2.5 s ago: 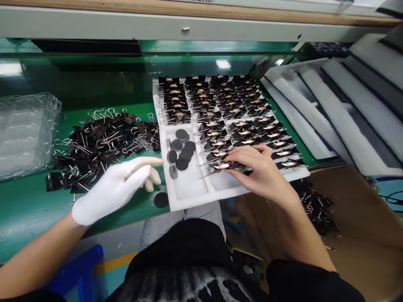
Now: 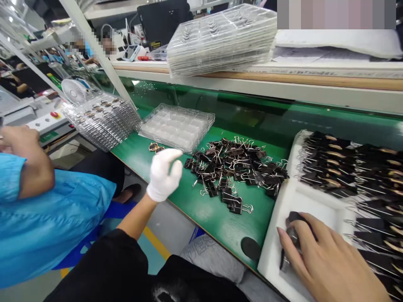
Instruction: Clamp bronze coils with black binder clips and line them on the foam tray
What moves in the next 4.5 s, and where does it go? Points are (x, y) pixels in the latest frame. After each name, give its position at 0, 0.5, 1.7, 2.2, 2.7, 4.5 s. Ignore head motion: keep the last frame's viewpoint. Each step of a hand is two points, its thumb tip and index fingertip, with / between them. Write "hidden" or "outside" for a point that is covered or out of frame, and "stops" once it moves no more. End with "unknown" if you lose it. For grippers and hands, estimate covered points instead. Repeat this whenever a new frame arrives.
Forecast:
bronze coil ring: (159, 150) hidden hidden (296, 214) (302, 214) (320, 235)
black round pad: hidden hidden (281, 251) (329, 266) (343, 251) (315, 259)
left hand: (178, 160)/(179, 151) (166, 153)/(160, 151) (178, 164)/(177, 158) (314, 209)/(309, 207) (295, 212)/(325, 205) (328, 235)/(319, 233)

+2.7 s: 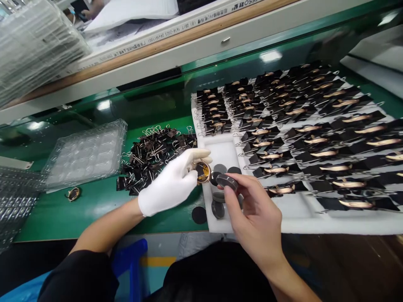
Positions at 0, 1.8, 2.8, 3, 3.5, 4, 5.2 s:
bronze coil ring: (201, 172) (206, 185) (198, 163) (202, 168) (207, 169) (203, 176) (204, 204)
black round pad: (226, 181) (215, 202) (215, 176) (214, 175) (214, 180) (205, 180) (205, 208)
left hand: (198, 174)/(210, 154) (211, 179)/(212, 180) (198, 164)/(204, 152) (198, 170)/(209, 158) (202, 174)/(219, 166) (205, 185)/(220, 170) (196, 195)/(186, 184)
right hand: (227, 190)/(223, 177) (213, 205)/(211, 197) (216, 176)/(216, 168) (214, 176)/(217, 168) (217, 184)/(224, 169) (206, 184)/(206, 178) (203, 207)/(200, 198)

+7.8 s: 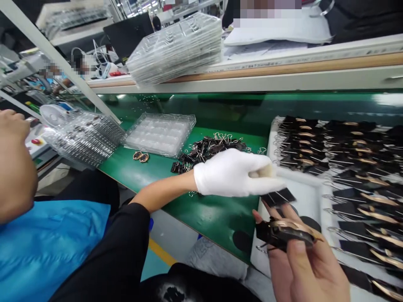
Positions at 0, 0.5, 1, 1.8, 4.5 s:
bronze coil ring: (292, 231) (292, 245) (315, 220) (307, 229) outside
black round pad: (292, 237) (291, 250) (314, 225) hidden hidden
black binder clip: (267, 232) (265, 241) (299, 229) (327, 252) hidden
black binder clip: (278, 197) (279, 194) (280, 191) (287, 216) outside
left hand: (288, 187)/(258, 183) (296, 239)/(247, 196) (278, 184)/(238, 177) (277, 210)/(250, 201) unknown
right hand: (285, 230)/(278, 220) (277, 240)/(287, 232) (310, 223)/(299, 213) (299, 235)/(293, 223) outside

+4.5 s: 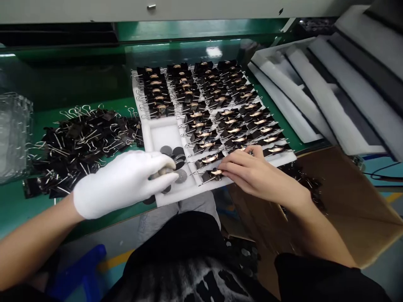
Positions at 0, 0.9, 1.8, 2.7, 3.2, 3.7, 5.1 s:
bronze coil ring: outside outside outside outside hidden hidden (132, 153)
black round pad: hidden hidden (156, 177) (143, 205) (143, 212) (141, 214) (133, 155)
right hand: (226, 170)/(219, 170) (215, 182)/(209, 180) (157, 181)/(151, 172) (145, 205)/(138, 208) (147, 212)/(139, 214) (144, 212)/(136, 215) (155, 165)/(115, 156)

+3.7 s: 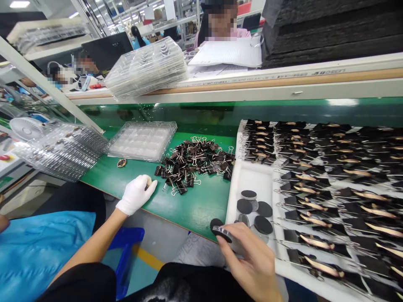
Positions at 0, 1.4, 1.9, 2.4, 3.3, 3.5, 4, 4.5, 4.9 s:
bronze coil ring: hidden (238, 182) (242, 191) (246, 201) (237, 205) (238, 206) (240, 209) (238, 212) (232, 203)
black round pad: (222, 234) (244, 186) (239, 191) (244, 203) (234, 206) (235, 207) (237, 209) (234, 212) (228, 203)
black binder clip with round pad: hidden hidden hidden hidden (208, 168) (210, 179) (213, 193) stops
left hand: (154, 182)/(148, 186) (232, 187)/(257, 184) (236, 193)/(256, 193) (205, 159)/(196, 160) (207, 158)/(195, 163) (209, 168)/(196, 171) (230, 168)/(218, 169) (226, 168)/(219, 172) (220, 161)/(211, 169)
right hand: (223, 235)/(220, 232) (253, 202)/(241, 183) (245, 203)/(251, 183) (247, 197)/(244, 190) (237, 202)/(237, 195) (239, 203)/(238, 196) (241, 205)/(241, 199) (238, 207)/(238, 201) (232, 197)/(228, 192)

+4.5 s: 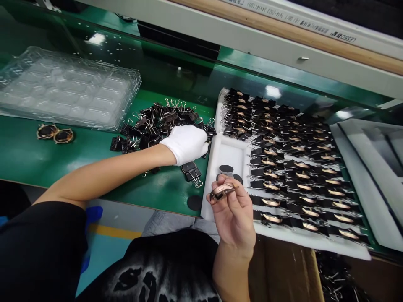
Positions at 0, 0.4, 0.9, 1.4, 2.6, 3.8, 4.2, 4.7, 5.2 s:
bronze coil ring: (222, 191) (220, 184) (221, 173) (225, 175) (253, 179) (274, 174) (260, 174) (244, 183) (248, 186)
black round pad: (224, 195) (221, 187) (220, 175) (225, 178) (253, 183) hidden hidden (244, 188) (248, 191)
black binder clip: hidden (213, 146) (233, 153) (232, 156) (240, 178) (260, 189) (247, 187) (229, 194) (234, 196)
left hand: (207, 144)/(196, 147) (211, 135)/(197, 146) (228, 151)/(197, 158) (230, 165)/(198, 158) (230, 186)/(202, 173) (201, 142)/(194, 138) (206, 143)/(191, 142) (236, 169)/(198, 165) (236, 179)/(202, 169)
right hand: (229, 189)/(227, 182) (226, 180)/(219, 173) (227, 172)/(226, 163) (230, 176)/(230, 167) (245, 185)/(250, 176) (282, 174)/(265, 176) (261, 175)/(248, 174) (240, 189)/(227, 184) (240, 190)/(235, 183)

